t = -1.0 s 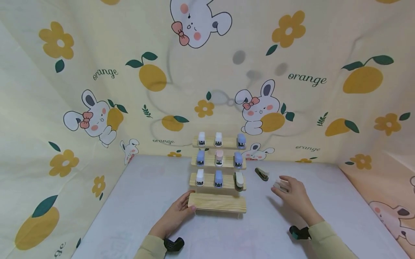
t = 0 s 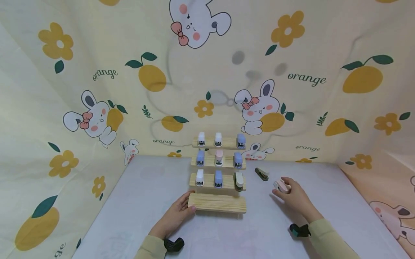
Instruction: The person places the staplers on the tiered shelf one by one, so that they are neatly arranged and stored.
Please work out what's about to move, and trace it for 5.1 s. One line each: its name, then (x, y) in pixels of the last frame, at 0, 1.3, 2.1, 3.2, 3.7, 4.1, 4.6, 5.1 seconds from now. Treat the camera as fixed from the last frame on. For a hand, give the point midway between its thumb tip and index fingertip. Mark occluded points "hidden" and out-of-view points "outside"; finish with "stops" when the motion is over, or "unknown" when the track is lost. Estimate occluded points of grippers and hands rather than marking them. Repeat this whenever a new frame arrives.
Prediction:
pink mini stapler: (282, 186) (263, 202) (232, 206) (203, 200) (200, 198) stops
right hand: (282, 183) (265, 201) (235, 206) (205, 199) (203, 199) (204, 199) (222, 205) (248, 193)

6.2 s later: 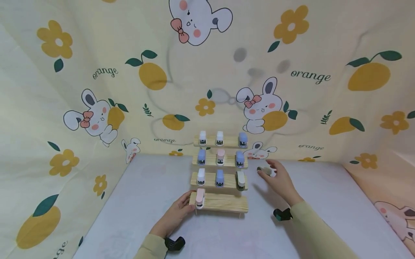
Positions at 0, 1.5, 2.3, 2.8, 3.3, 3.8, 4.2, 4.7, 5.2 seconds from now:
gray-green mini stapler: (267, 172) (265, 174) (268, 191) (265, 194) (259, 200) (251, 204) (235, 203) (224, 198) (224, 199)
right hand: (266, 166) (270, 172) (273, 188) (270, 192) (262, 198) (255, 202) (239, 204) (228, 200) (229, 201)

